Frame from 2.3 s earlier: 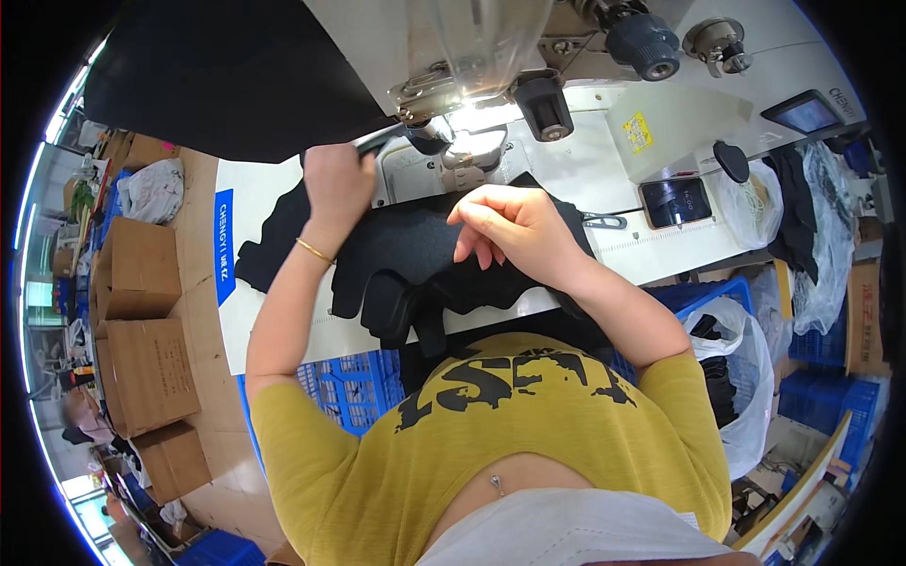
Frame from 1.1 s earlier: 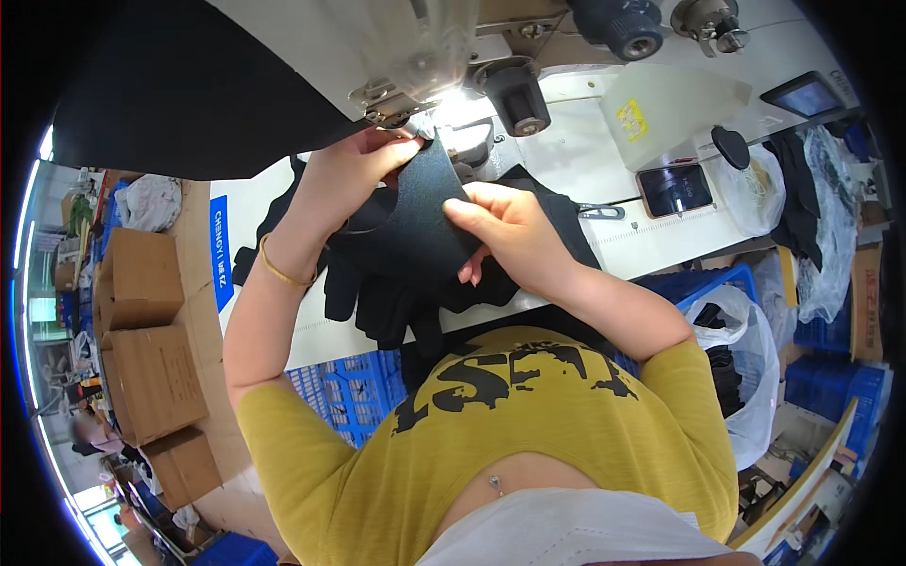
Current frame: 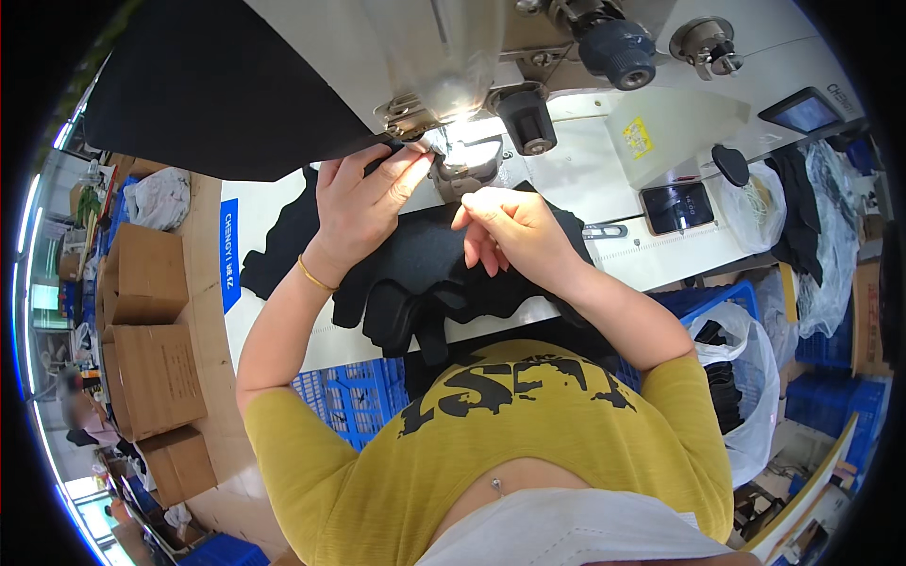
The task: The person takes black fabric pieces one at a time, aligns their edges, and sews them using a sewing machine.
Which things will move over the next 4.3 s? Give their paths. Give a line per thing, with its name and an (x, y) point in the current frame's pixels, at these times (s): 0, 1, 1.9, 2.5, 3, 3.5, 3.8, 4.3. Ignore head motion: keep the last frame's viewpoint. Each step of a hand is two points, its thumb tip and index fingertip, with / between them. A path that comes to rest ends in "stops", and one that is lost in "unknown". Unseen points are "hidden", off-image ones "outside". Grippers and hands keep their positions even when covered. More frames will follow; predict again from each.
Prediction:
black fabric piece: (328, 191) (288, 247) (288, 247) (288, 247) hidden hidden hidden hidden
black fabric piece: (432, 252) (419, 275) (422, 202) (396, 167) (321, 209) (347, 230) (290, 238) (290, 238)
black fabric piece: hidden hidden hidden (440, 263) (440, 263) (460, 238) (430, 255) (428, 243)
left hand: (400, 181)/(423, 158) (379, 189)/(381, 176) (408, 188)/(402, 171) (419, 202)/(440, 182) (416, 161)/(427, 153) (343, 172)/(330, 150) (404, 202)/(401, 175) (435, 156)/(438, 160)
right hand: (469, 202)/(462, 231) (495, 250)/(502, 225) (483, 221)/(468, 242) (458, 197)/(454, 224) (457, 218)/(454, 241) (424, 303)/(410, 287) (453, 262)/(456, 266) (452, 203)/(444, 224)

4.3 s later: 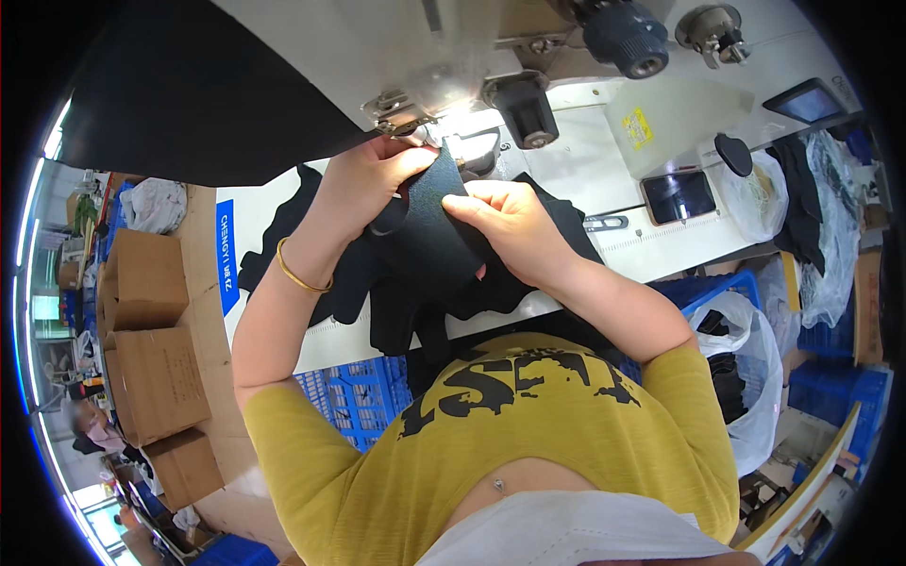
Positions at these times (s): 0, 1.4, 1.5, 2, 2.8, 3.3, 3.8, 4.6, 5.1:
black fabric piece: (425, 241) (309, 209) (355, 178) (326, 242) (319, 285) (319, 285) hidden hidden hidden
black fabric piece: hidden (444, 244) (444, 244) (445, 256) (403, 201) (402, 180) (334, 189) (338, 233) (288, 234)
black fabric piece: hidden hidden hidden hidden (460, 286) (460, 286) (460, 286) (495, 233) (428, 252)
left hand: (430, 151)/(433, 154) (395, 165)/(414, 142) (380, 157)/(378, 142) (302, 179)/(297, 176) (418, 147)/(423, 148) (430, 239)/(446, 224) (417, 187)/(430, 164) (342, 168)/(330, 151) (425, 174)/(425, 171)
right hand: (448, 198)/(441, 220) (472, 201)/(472, 220) (498, 201)/(521, 196) (532, 222)/(537, 203) (458, 186)/(453, 207) (471, 217)/(471, 248) (449, 181)/(441, 205) (421, 292)/(406, 276) (460, 245)/(453, 247)

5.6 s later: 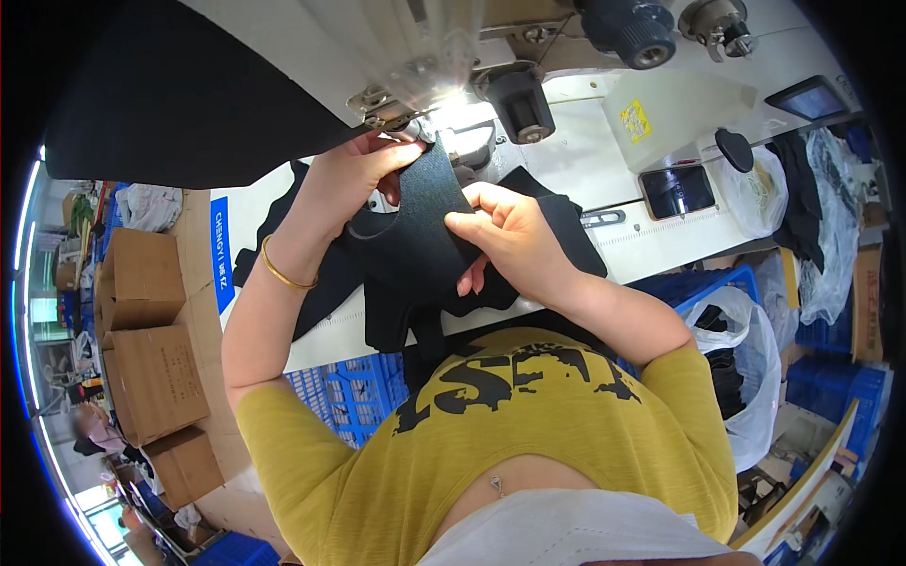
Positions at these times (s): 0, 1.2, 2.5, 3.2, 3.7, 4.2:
black fabric piece: (418, 241) (300, 211) (272, 242) stops
black fabric piece: hidden (446, 271) (482, 252) (409, 256) (396, 211) (406, 189)
left hand: (411, 147)/(412, 147) (381, 171)/(414, 142) (448, 270)/(446, 234) (418, 224)/(410, 208) (425, 147)/(424, 139) (400, 204)/(391, 176)
right hand: (452, 218)/(442, 220) (448, 189)/(445, 210) (534, 232)/(563, 196) (497, 243)/(496, 248) (454, 198)/(448, 216) (478, 226)/(466, 250)

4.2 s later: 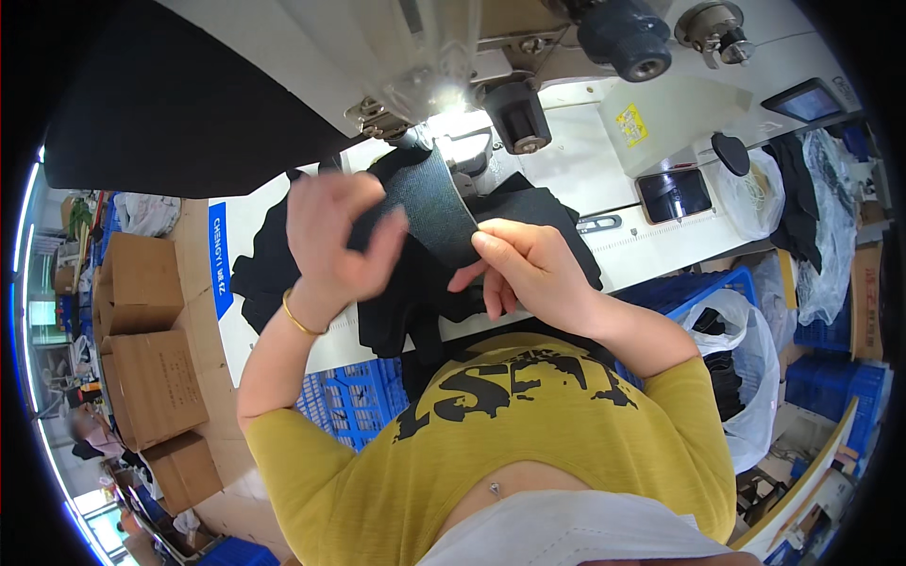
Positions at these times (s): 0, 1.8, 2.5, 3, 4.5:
black fabric piece: (403, 198) (348, 264) (279, 235) (279, 235) hidden
black fabric piece: hidden (495, 240) (413, 254) (413, 249) (343, 190)
left hand: (398, 213)/(389, 184) (318, 202)/(308, 157) (418, 158)/(420, 149) (415, 154)/(412, 160) (385, 198)/(338, 132)
right hand: (477, 234)/(464, 259) (401, 335)/(381, 330) (438, 226)/(427, 228) (453, 216)/(440, 225) (521, 228)/(550, 202)

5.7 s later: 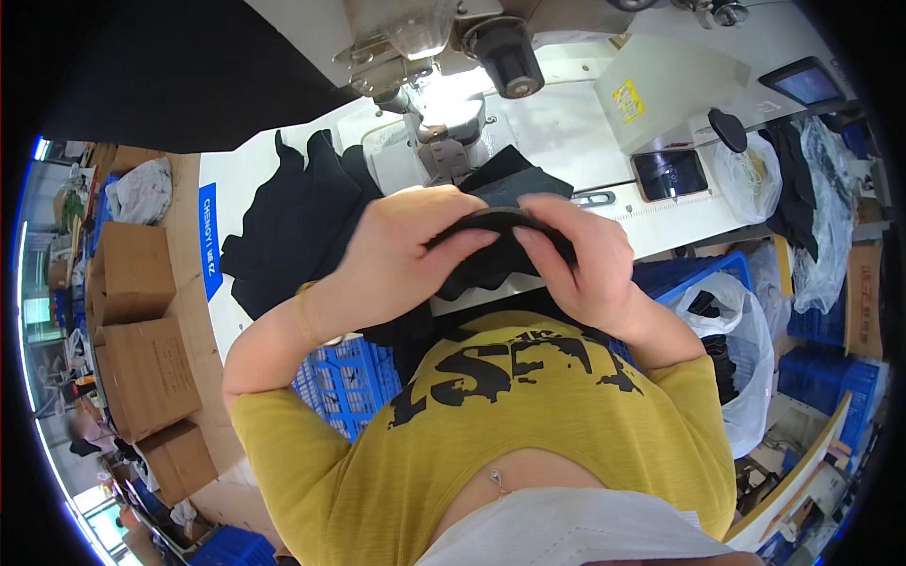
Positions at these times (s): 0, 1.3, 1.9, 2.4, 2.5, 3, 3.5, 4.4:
black fabric piece: (474, 241) (381, 153) (303, 170) (305, 189) (324, 209) (267, 209) stops
black fabric piece: hidden hidden (430, 253) (430, 253) (430, 253) (416, 227) (412, 212) (363, 146)
left hand: (476, 231)/(472, 196) (417, 216)/(432, 199) (394, 146)/(411, 126) (370, 124)/(360, 104) (341, 140)/(329, 122) (391, 154)/(391, 135) (406, 119)/(411, 123) (396, 190)/(415, 157)
right hand: (515, 224)/(521, 204) (451, 190)/(451, 220) (439, 160)/(432, 183) (431, 191)/(427, 210) (424, 218)/(420, 214) (431, 214)/(443, 225) (427, 156)/(456, 182) (433, 158)/(439, 192)

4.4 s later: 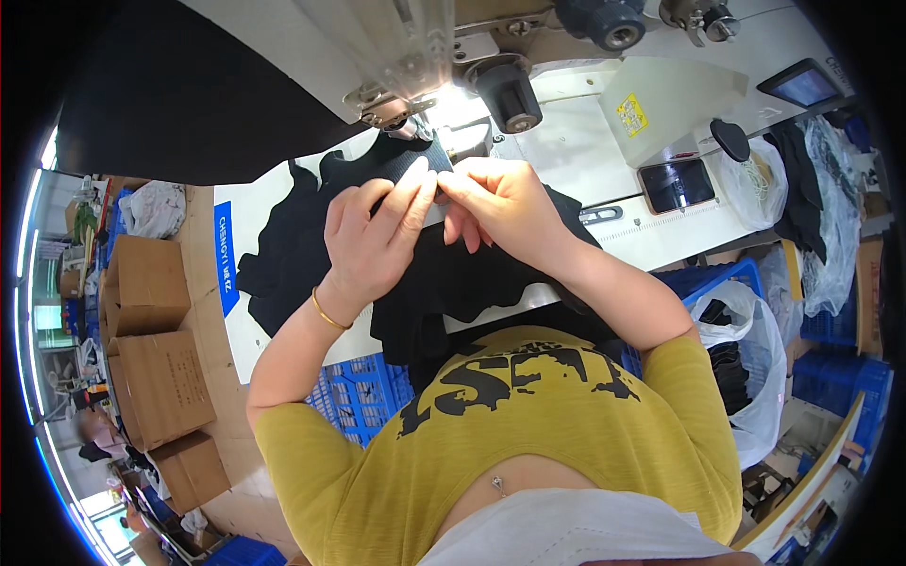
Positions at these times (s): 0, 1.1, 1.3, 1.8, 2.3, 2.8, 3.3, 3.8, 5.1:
black fabric piece: (375, 173) (340, 194) (305, 244) (312, 276) (312, 276) (312, 276) hidden hidden hidden
black fabric piece: (460, 276) (460, 276) (457, 268) (406, 229) (392, 192) (384, 174) (315, 199) (304, 211) (281, 235)
black fabric piece: hidden hidden hidden hidden (445, 280) (445, 280) (445, 280) (445, 280) (418, 237)
left hand: (408, 212)/(425, 181) (385, 204)/(338, 139) (363, 234)/(326, 171) (421, 171)/(420, 166) (405, 143)/(412, 136) (430, 243)/(441, 219) (410, 187)/(424, 163) (406, 158)/(411, 140) (426, 144)/(422, 150)
right hand: (443, 182)/(450, 214) (537, 235)/(561, 208) (536, 228)/(557, 216) (468, 210)/(468, 225) (449, 178)/(451, 192) (471, 218)/(472, 244) (445, 172)/(440, 191) (445, 196)/(439, 213) (439, 218)/(432, 217)

